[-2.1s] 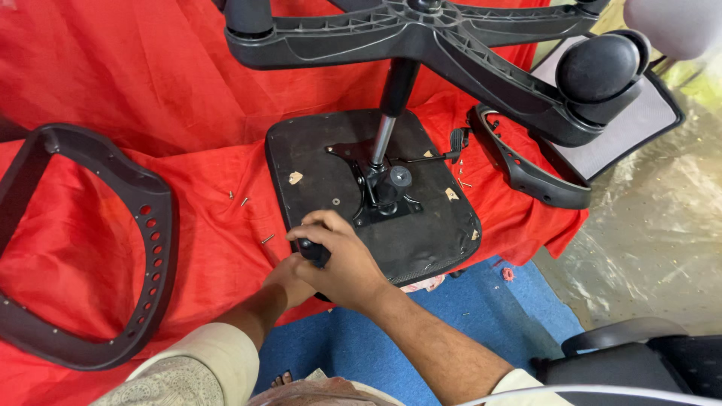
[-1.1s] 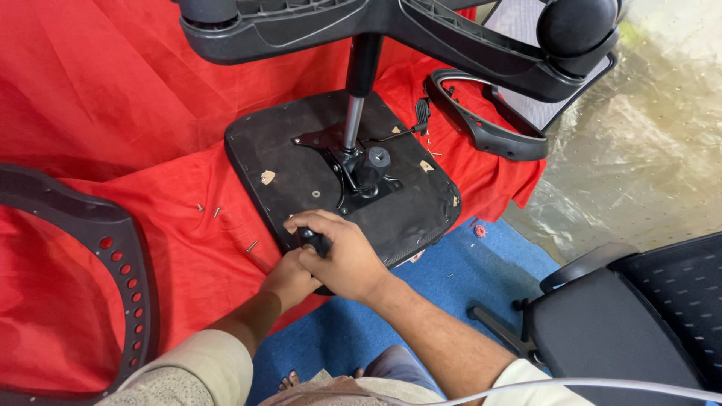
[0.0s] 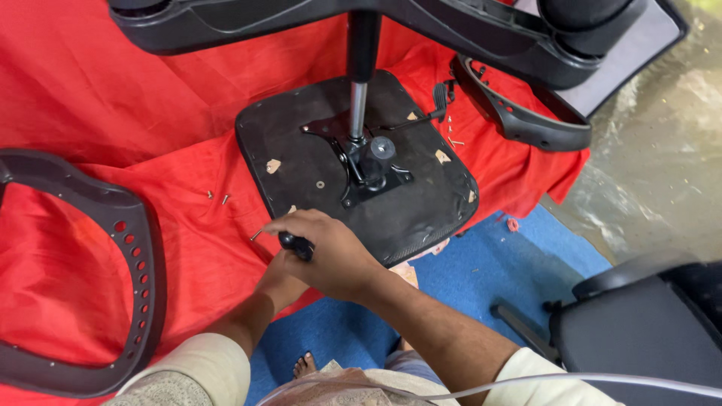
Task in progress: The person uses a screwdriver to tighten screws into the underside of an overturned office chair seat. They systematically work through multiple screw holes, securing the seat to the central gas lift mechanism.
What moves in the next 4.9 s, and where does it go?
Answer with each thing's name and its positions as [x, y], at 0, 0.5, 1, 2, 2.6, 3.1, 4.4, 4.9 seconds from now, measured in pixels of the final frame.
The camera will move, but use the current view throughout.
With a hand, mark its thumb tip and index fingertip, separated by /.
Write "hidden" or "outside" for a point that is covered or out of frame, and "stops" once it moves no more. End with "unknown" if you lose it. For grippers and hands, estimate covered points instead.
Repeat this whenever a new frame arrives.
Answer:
left hand: [313, 261]/[320, 255] [325, 279]/[326, 266] [331, 281]/[327, 274] [326, 269]/[325, 254] [318, 273]/[320, 260] [332, 262]/[337, 246] [322, 281]/[317, 267] [319, 274]/[318, 257]
right hand: [286, 259]/[266, 231] [291, 264]/[274, 241] [290, 267]/[285, 250] [279, 262]/[272, 235] [282, 263]/[273, 239] [277, 265]/[261, 242] [265, 251]/[263, 227] [266, 256]/[247, 222]

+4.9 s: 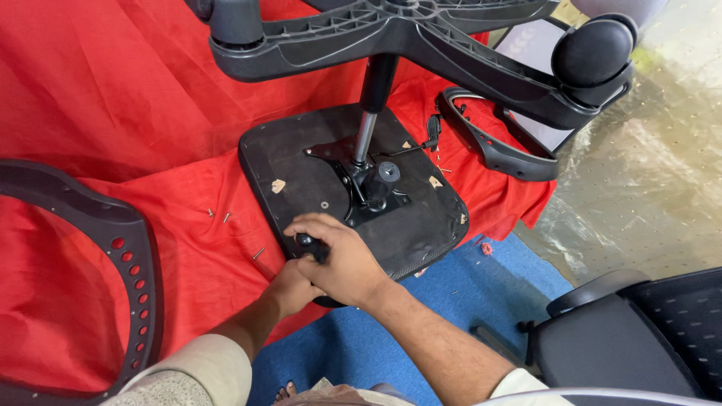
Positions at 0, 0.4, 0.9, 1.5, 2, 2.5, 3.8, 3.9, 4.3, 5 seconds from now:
left hand: [330, 286]/[327, 270] [329, 287]/[328, 265] [327, 288]/[328, 283] [327, 291]/[322, 284] [330, 280]/[329, 262] [325, 276]/[323, 262] [327, 291]/[324, 281] [328, 291]/[328, 285] [328, 288]/[321, 265] [330, 282]/[327, 262]

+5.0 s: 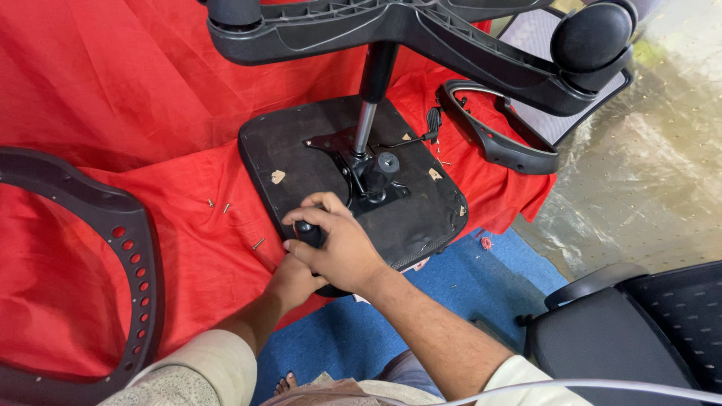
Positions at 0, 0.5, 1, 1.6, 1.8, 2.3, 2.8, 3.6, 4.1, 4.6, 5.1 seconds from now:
left hand: [330, 276]/[326, 257] [332, 279]/[327, 263] [326, 279]/[325, 279] [324, 281]/[328, 272] [324, 282]/[322, 277] [329, 283]/[324, 280] [328, 283]/[322, 279] [329, 284]/[324, 261] [332, 280]/[327, 274] [330, 279]/[327, 276] [333, 276]/[331, 266]
right hand: [292, 248]/[288, 221] [302, 249]/[287, 220] [306, 243]/[291, 215] [304, 243]/[292, 211] [308, 244]/[292, 214] [303, 246]/[287, 215] [301, 239]/[285, 213] [301, 247]/[287, 223] stops

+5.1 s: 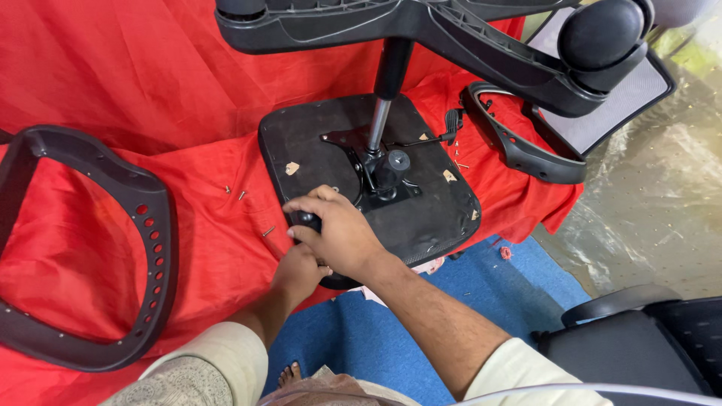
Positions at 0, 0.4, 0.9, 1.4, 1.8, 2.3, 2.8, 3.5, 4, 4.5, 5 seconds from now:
black-handled screwdriver: [308, 223] [310, 221] [313, 223] [306, 227] [305, 230] [302, 229] [305, 228] [307, 230] [299, 230] [290, 219] [282, 223]
left hand: [331, 270]/[330, 259] [330, 264]/[330, 255] [328, 271]/[323, 255] [326, 274]/[327, 259] [326, 273]/[326, 262] [328, 261]/[322, 252] [324, 258]/[322, 253] [331, 269]/[325, 254] [321, 258]/[320, 256] [318, 260]/[318, 250] [316, 251]/[317, 238]
right hand: [296, 234]/[290, 211] [294, 233]/[297, 214] [307, 236]/[293, 211] [308, 239]/[293, 214] [295, 242]/[288, 221] [287, 246]/[295, 226] [305, 239]/[288, 215] [300, 243]/[293, 222] [294, 243]/[279, 218] [288, 229]/[273, 203] [278, 238]/[267, 202]

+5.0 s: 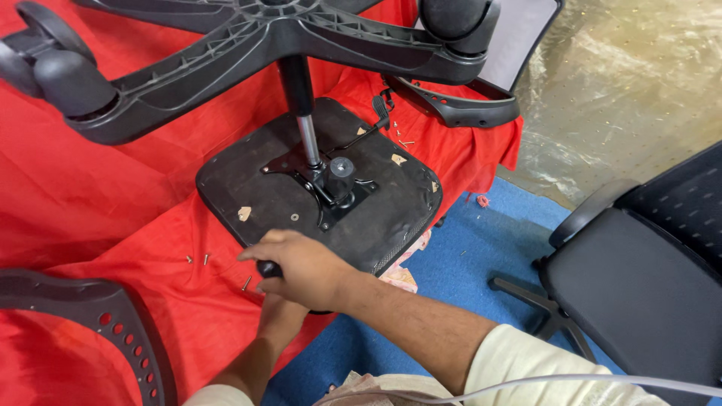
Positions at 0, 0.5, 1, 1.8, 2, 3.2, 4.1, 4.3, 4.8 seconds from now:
black-handled screwdriver: [271, 270] [271, 272] [273, 277] [291, 278] [293, 275] [302, 274] [298, 281] [300, 284] [292, 279]
left hand: [315, 281]/[312, 267] [317, 285]/[315, 260] [316, 286]/[314, 273] [326, 287]/[318, 277] [335, 292]/[326, 284] [336, 300]/[331, 300] [320, 286]/[316, 290] [330, 277]/[320, 258] [314, 288]/[315, 274]
right hand: [270, 291]/[246, 261] [252, 297]/[255, 280] [261, 300]/[243, 281] [276, 311]/[274, 294] [289, 303]/[266, 284] [310, 296]/[284, 277] [316, 299]/[288, 294] [304, 308]/[292, 297] [303, 299]/[283, 283]

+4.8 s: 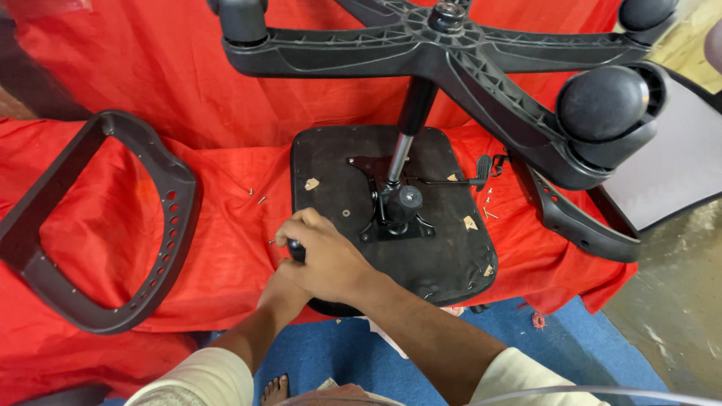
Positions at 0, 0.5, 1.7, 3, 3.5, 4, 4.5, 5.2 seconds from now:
left hand: [313, 273]/[322, 262] [314, 282]/[316, 281] [318, 276]/[319, 274] [320, 281]/[333, 265] [318, 274]/[319, 260] [325, 277]/[328, 271] [325, 289]/[327, 272] [322, 285]/[322, 271]
right hand: [288, 265]/[282, 243] [285, 267]/[273, 243] [285, 262]/[271, 238] [268, 269]/[265, 250] [279, 265]/[266, 241] [279, 263]/[266, 238] [280, 257]/[268, 226] [282, 256]/[273, 233]

